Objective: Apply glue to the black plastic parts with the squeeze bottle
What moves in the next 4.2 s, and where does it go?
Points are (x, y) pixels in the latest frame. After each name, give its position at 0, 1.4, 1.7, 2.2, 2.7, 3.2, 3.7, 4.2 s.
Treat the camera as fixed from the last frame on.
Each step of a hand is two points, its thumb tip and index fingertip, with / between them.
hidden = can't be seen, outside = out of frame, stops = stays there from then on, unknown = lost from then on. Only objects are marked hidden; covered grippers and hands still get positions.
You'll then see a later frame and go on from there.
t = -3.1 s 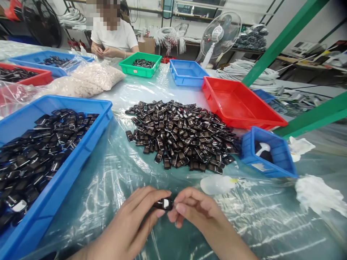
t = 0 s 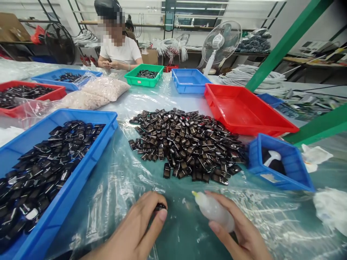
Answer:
translucent squeeze glue bottle: (214, 210) (209, 220) (209, 221) (209, 222) (209, 220) (212, 218) stops
black plastic part: (159, 208) (167, 213) (168, 215) (168, 215) (168, 209) (169, 211) (169, 211) (170, 213)
left hand: (164, 207)/(168, 215) (165, 219)/(176, 208) (167, 221)/(176, 208) (167, 223)/(176, 211) (164, 211)/(177, 198) (162, 216)/(176, 202) (165, 215)/(177, 203) (164, 216)/(177, 205)
right hand: (211, 218)/(205, 195) (206, 226)/(196, 208) (210, 227)/(198, 210) (209, 228)/(198, 210) (207, 226)/(197, 206) (215, 226)/(200, 207) stops

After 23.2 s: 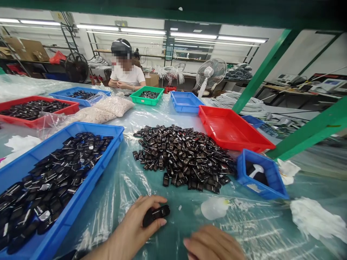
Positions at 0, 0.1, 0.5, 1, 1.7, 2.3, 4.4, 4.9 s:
translucent squeeze glue bottle: (215, 207) (215, 207) (215, 207) (215, 207) (215, 207) (215, 207) (215, 207) (208, 215)
black plastic part: (158, 213) (159, 213) (163, 218) (161, 216) (164, 223) (167, 229) hidden hidden
left hand: (163, 217)/(167, 203) (164, 217)/(167, 206) (173, 226)/(172, 213) (167, 219)/(170, 209) (167, 227)/(173, 216) (169, 234)/(176, 224) (154, 194)/(155, 178) (165, 206)/(168, 207)

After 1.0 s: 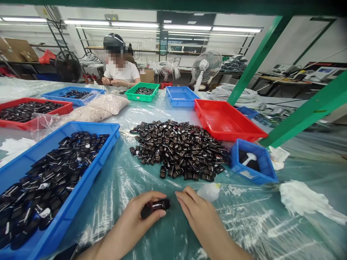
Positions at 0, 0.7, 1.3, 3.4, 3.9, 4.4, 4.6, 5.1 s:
translucent squeeze glue bottle: (209, 192) (209, 192) (209, 192) (209, 192) (203, 202) (203, 211) (202, 215) (198, 222)
black plastic part: (158, 206) (161, 212) (163, 217) hidden hidden hidden hidden hidden
black plastic part: hidden hidden hidden hidden (161, 194) (155, 219) (155, 213) (158, 214)
left hand: (163, 209)/(167, 199) (164, 216)/(169, 206) (165, 221)/(172, 212) (150, 186)/(151, 171) (162, 197)/(165, 198) (166, 214)/(152, 225) (169, 221)/(156, 222) (163, 216)/(170, 208)
right hand: (182, 197)/(174, 196) (179, 212)/(175, 214) (177, 218)/(176, 218) (213, 204)/(226, 178) (197, 206)/(195, 191) (198, 216)/(194, 199) (198, 225)/(191, 200) (190, 224)/(185, 200)

